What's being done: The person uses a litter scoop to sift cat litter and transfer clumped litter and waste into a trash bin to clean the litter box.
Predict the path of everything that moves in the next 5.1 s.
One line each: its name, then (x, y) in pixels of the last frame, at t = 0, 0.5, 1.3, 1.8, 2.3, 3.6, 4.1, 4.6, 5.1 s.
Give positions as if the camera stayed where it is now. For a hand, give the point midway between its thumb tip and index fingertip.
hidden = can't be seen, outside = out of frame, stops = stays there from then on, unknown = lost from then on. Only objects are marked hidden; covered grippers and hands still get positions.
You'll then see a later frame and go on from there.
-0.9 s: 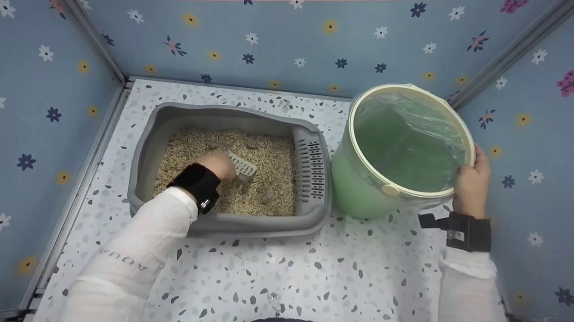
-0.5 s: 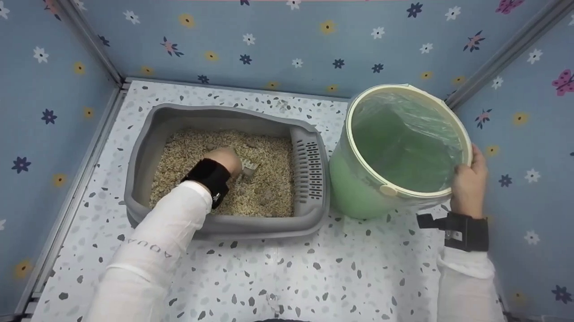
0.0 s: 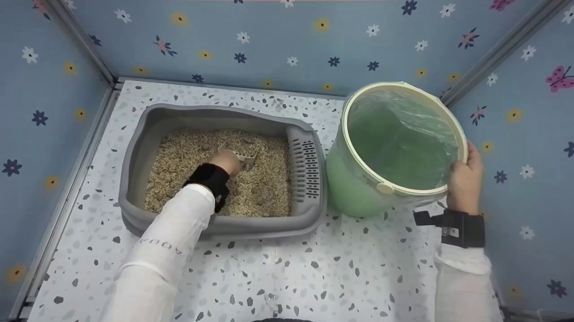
white slotted litter scoop: (244, 159) (237, 144) (221, 136) (228, 141) (230, 117) (235, 130) (242, 138) (313, 117) (378, 110)
left hand: (225, 167) (225, 163) (212, 157) (211, 169) (210, 157) (205, 164) (217, 166) (278, 145) (332, 132)

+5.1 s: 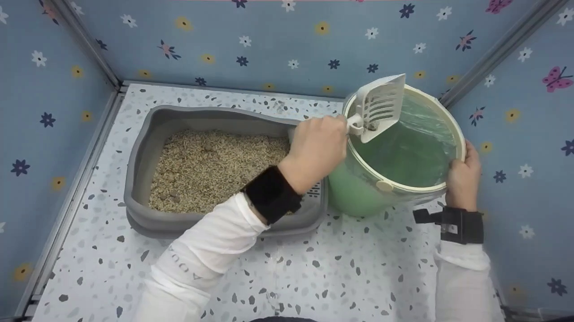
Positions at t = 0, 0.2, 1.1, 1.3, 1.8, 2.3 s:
white slotted litter scoop: (377, 109) (387, 116) (357, 113) (324, 110) (268, 133) (242, 160)
left hand: (332, 130) (345, 126) (304, 131) (276, 131) (234, 147) (211, 160)

